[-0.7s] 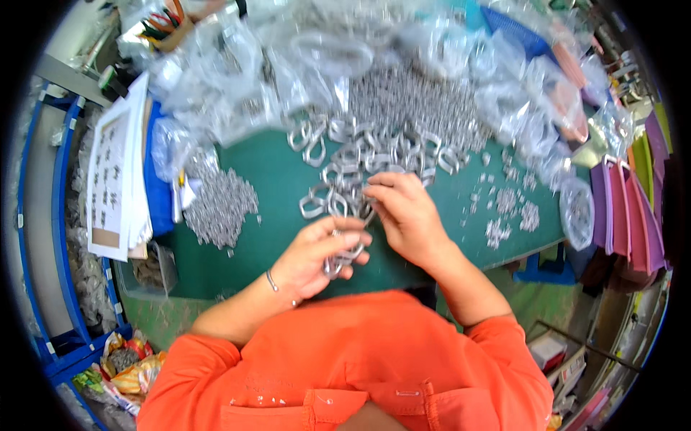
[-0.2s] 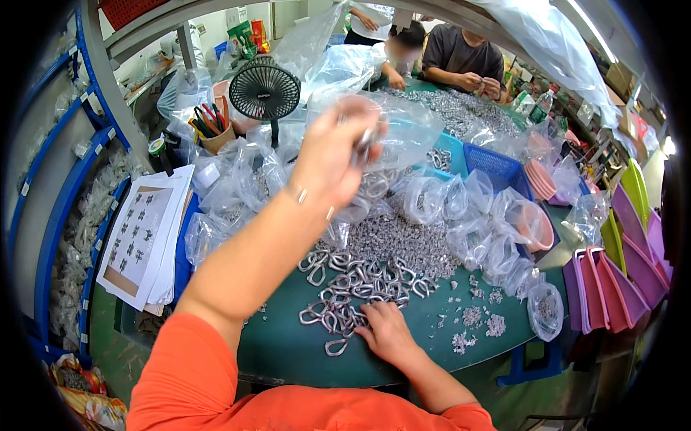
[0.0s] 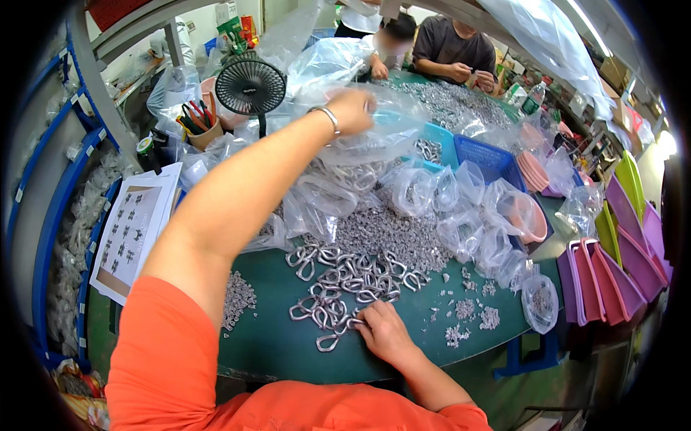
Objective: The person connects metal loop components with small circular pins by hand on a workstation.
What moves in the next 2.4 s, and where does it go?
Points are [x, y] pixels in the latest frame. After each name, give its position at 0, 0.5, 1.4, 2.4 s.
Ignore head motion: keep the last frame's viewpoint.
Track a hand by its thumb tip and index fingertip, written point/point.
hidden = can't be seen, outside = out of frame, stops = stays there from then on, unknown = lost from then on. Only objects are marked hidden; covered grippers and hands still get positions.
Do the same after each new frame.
silver metal loop: hidden [381, 314] [352, 336] [322, 353]
silver metal loop: hidden [365, 315] [365, 315] [358, 329]
left hand: [363, 125]/[362, 119] [378, 168]/[364, 165] [342, 343]/[339, 325] [341, 333]/[343, 338]
right hand: [358, 326]/[361, 315] [386, 320]/[389, 314] [373, 335]/[364, 330] [369, 338]/[371, 336]

